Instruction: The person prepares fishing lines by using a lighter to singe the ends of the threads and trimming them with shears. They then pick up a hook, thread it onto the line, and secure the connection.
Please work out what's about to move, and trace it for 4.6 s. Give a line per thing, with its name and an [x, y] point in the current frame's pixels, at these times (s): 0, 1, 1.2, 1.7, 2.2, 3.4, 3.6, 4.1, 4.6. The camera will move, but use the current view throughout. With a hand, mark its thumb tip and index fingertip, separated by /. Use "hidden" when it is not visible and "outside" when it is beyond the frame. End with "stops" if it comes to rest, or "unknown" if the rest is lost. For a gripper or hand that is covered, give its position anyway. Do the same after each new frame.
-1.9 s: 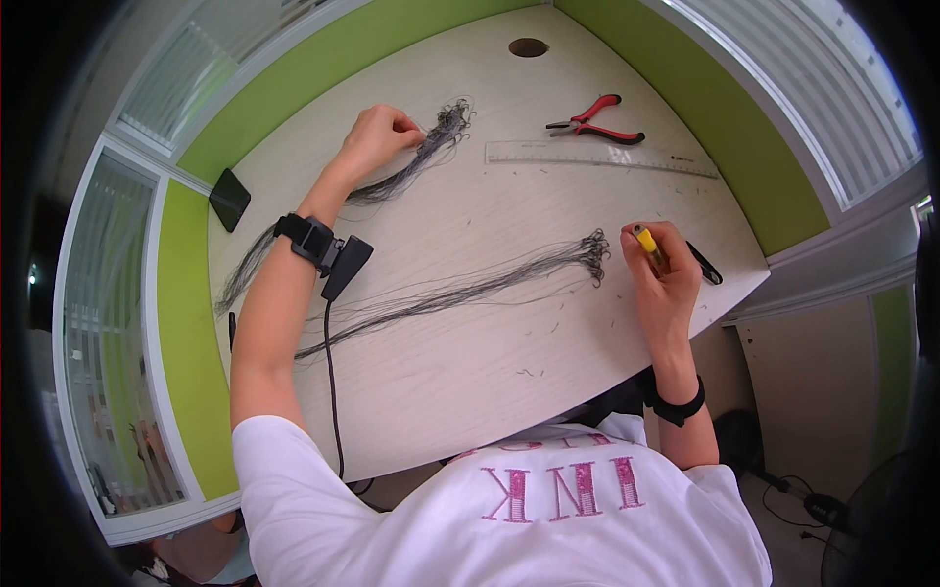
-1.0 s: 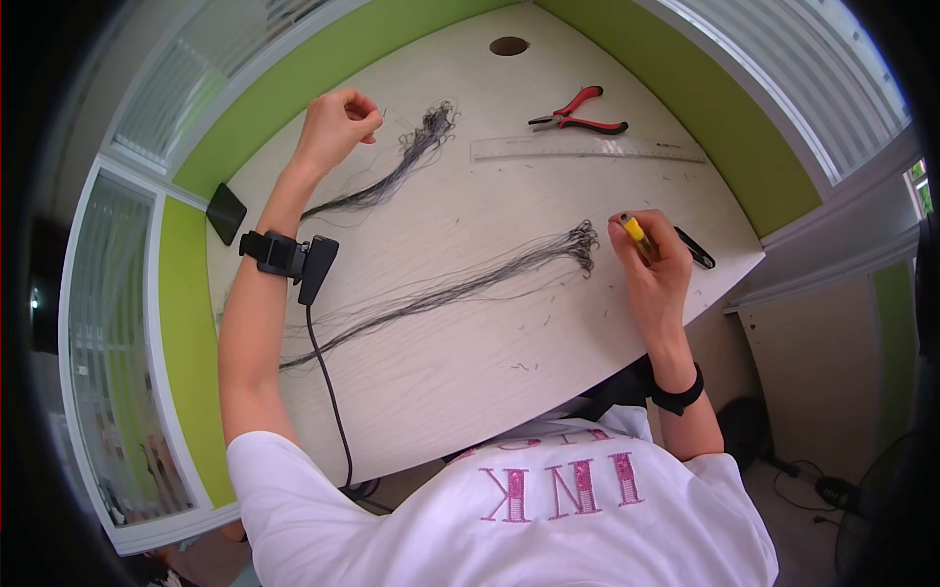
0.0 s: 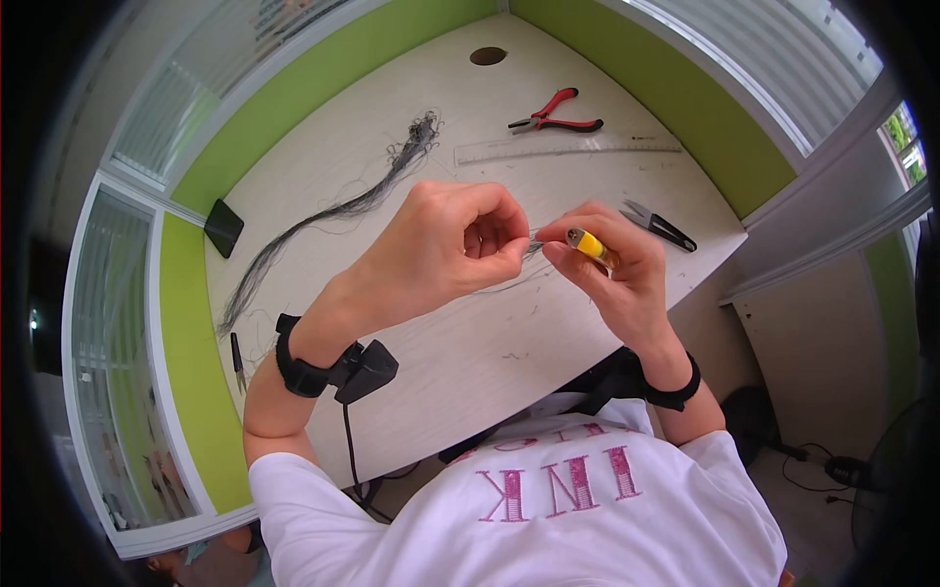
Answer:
yellow lighter: [590, 248] [587, 271] [578, 278] [559, 284] [555, 288] [559, 269] [566, 265] [565, 273] [568, 266]
fishing hook with thin line: [532, 239] [539, 283] [524, 283] [513, 289] [516, 293] [515, 285] [521, 280] [519, 285] [518, 288]
left hand: [514, 248]/[510, 240] [409, 315]/[412, 291] [504, 309]/[510, 289] [493, 286]/[499, 274] [493, 300]/[496, 290] [501, 298]/[505, 295] [515, 312]/[521, 300] [513, 301]/[521, 290] [512, 306]/[515, 297]
right hand: [549, 254]/[548, 235] [561, 279]/[546, 281] [557, 277]/[532, 285] [536, 286]/[520, 300] [531, 291]/[512, 306] [526, 287]/[523, 284] [533, 284]/[530, 279] [530, 286]/[533, 292] [538, 277]/[535, 275]

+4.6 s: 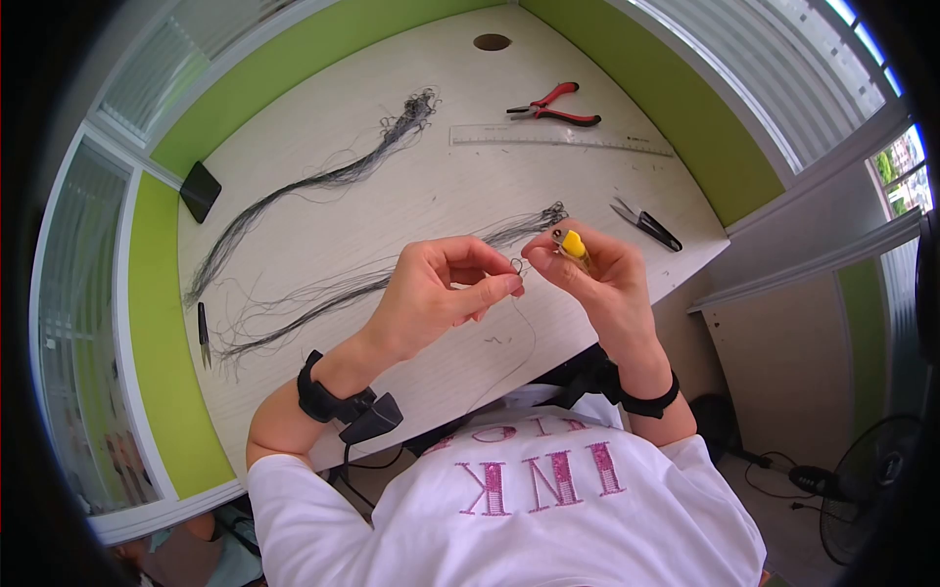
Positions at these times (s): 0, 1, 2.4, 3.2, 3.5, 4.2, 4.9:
yellow lighter: [573, 247] [565, 261] [615, 268] stops
black thread snips: [649, 225] [649, 225] [583, 249] [519, 289] [519, 291] [524, 288] [525, 287]
fishing hook with thin line: [517, 266] [518, 279] [492, 266] [495, 275] [494, 276] [500, 273] [503, 271]
left hand: [510, 284]/[512, 275] [508, 284]/[510, 278] [488, 277]/[485, 275] [488, 282]/[481, 280] [491, 287]/[484, 283] [494, 286]/[491, 279] [498, 287]/[502, 274]
right hand: [540, 255]/[535, 255] [536, 271]/[536, 276] [600, 273]/[588, 254] [539, 297]/[517, 318] [539, 297]/[520, 324] [551, 288]/[531, 332] [553, 286]/[536, 332]

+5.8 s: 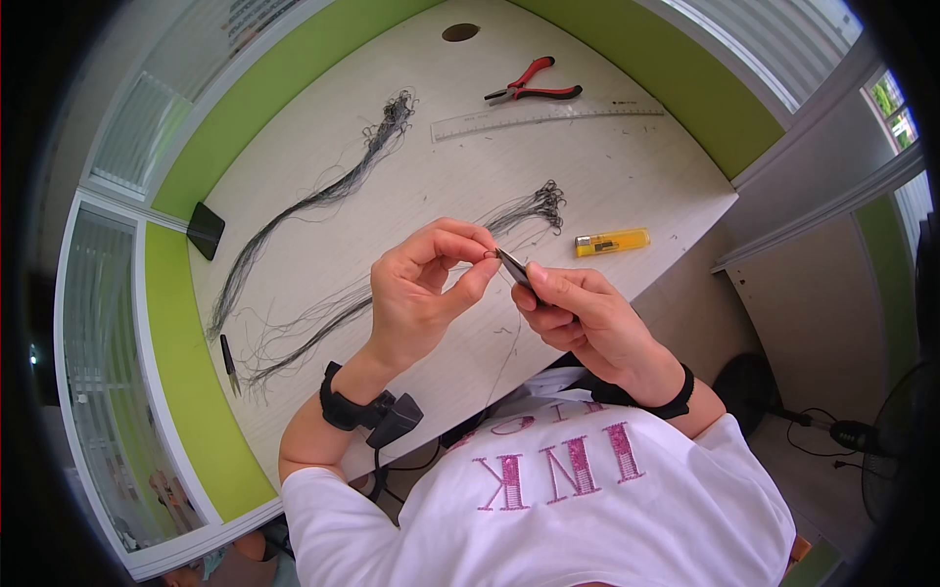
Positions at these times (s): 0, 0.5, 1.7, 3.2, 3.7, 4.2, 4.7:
left hand: [486, 267]/[484, 261] [492, 274]/[489, 260] [476, 273]/[464, 274] [489, 282]/[480, 280] stops

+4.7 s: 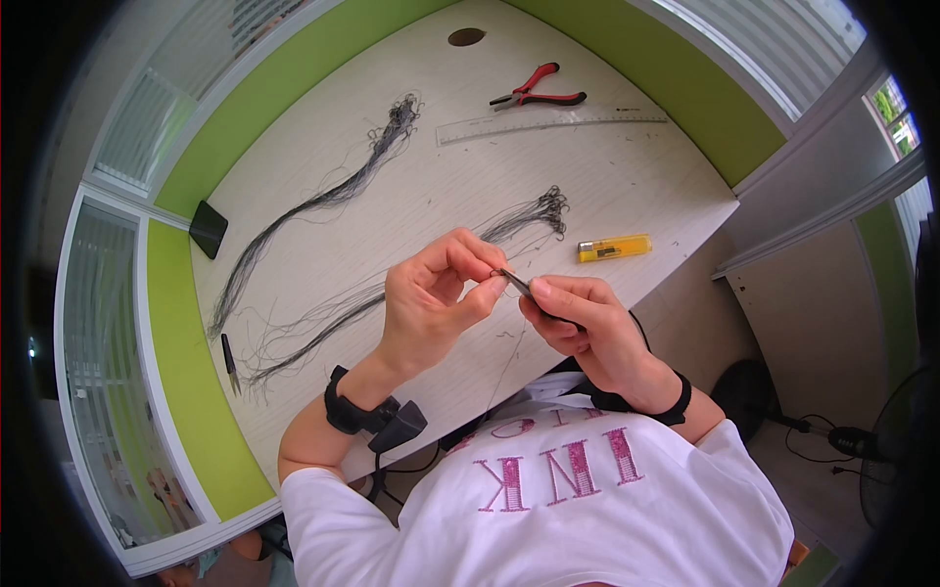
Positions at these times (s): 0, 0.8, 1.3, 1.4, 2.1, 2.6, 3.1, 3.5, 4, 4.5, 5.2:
yellow lighter: [614, 248] [614, 248] [614, 248] [614, 248] [614, 248] [614, 248] [614, 248] [614, 248] [598, 218] [563, 285] [544, 290]
black thread snips: [529, 293] [527, 292] [569, 263] [599, 228] [663, 170] stops
fishing hook with thin line: [498, 271] [496, 272] [501, 271] [499, 261] [500, 254] [509, 256] [511, 257] [516, 275] [499, 249] [509, 274] [501, 270]
left hand: [498, 282]/[491, 281] [497, 285]/[489, 281] [501, 284]/[497, 281] [497, 276]/[495, 269] [497, 265]/[508, 256] [500, 270]/[508, 258] [501, 273]/[508, 259] [504, 282]/[509, 271] [491, 263]/[489, 257] [505, 291]/[504, 291] [501, 292]/[498, 292]
right hand: [542, 275]/[540, 324] [544, 274]/[537, 321] [582, 250]/[565, 294] [614, 232]/[592, 253] [553, 250]/[551, 234] [535, 263]/[540, 262] [526, 271]/[531, 263] [552, 266]/[556, 259] [602, 244]/[598, 222] [571, 243]/[560, 306] [543, 246]/[556, 309]

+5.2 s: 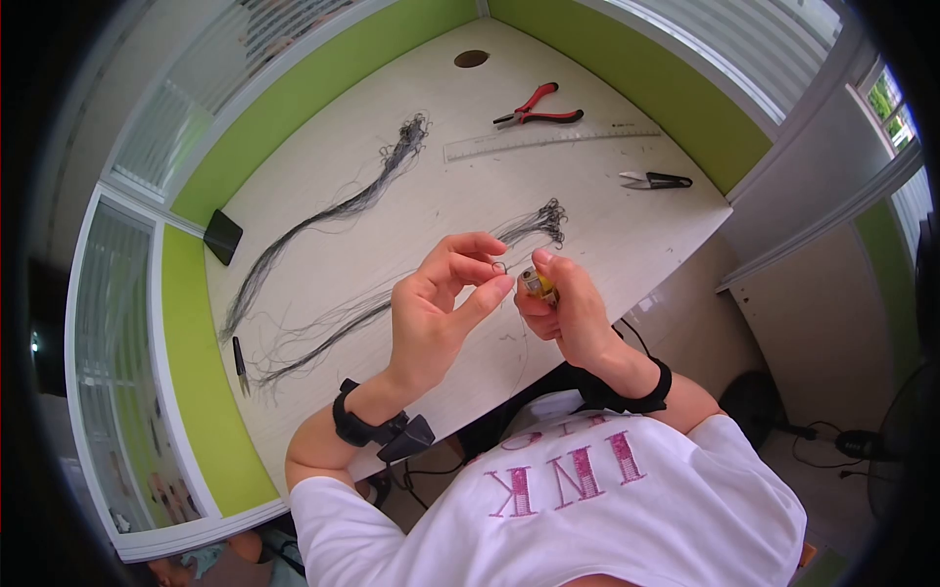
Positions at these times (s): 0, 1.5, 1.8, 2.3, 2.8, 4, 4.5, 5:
yellow lighter: [540, 286] [553, 278] [547, 284] [530, 288] [566, 290] [592, 278] [572, 277] [566, 269]
fishing hook with thin line: [501, 269] [510, 267] [514, 274] [506, 271] [506, 266] [508, 270] [518, 281] [521, 282]
left hand: [502, 289]/[498, 288] [505, 289]/[507, 281] [506, 288]/[509, 284] [499, 288]/[505, 283] [495, 282]/[510, 284] [500, 291]/[507, 294] [511, 298]/[517, 292] [512, 302]/[520, 295]
right hand: [540, 248]/[554, 307] [541, 276]/[531, 254] [527, 296]/[526, 265] [518, 294]/[525, 266] [533, 287]/[528, 261] [554, 276]/[551, 255] [538, 294]/[531, 277] [550, 289]/[540, 270]

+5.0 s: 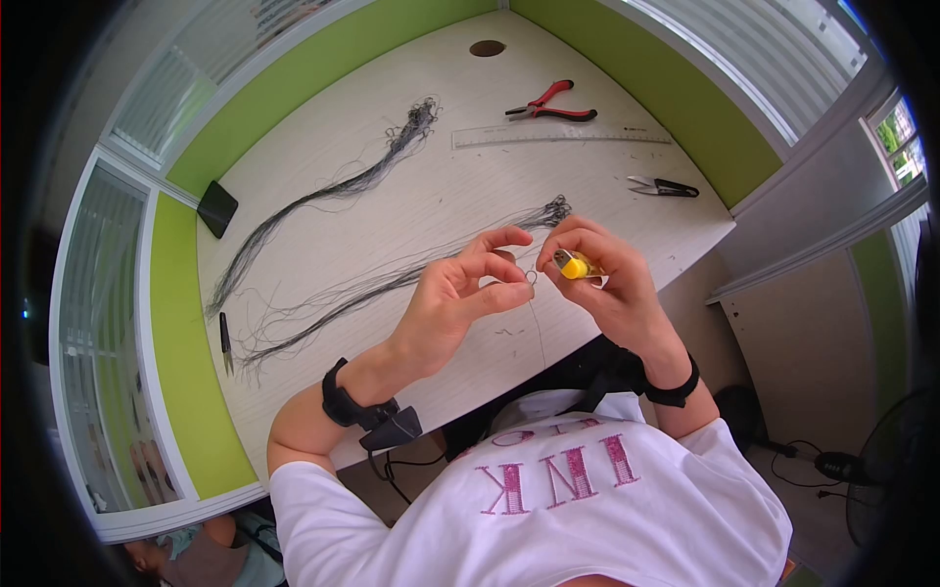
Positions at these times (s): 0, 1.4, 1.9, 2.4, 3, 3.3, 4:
yellow lighter: [577, 267] [593, 302] [583, 310] [580, 309] [574, 319] [573, 316] [589, 282]
fishing hook with thin line: [530, 276] [532, 279] [537, 279] [535, 286] [532, 289] [531, 290] [536, 295]
right hand: [558, 286]/[549, 266] [554, 284]/[546, 270] [568, 281]/[564, 272] [555, 286]/[555, 277] [563, 289]/[559, 281] [560, 292]/[558, 280] [553, 304]/[555, 299]

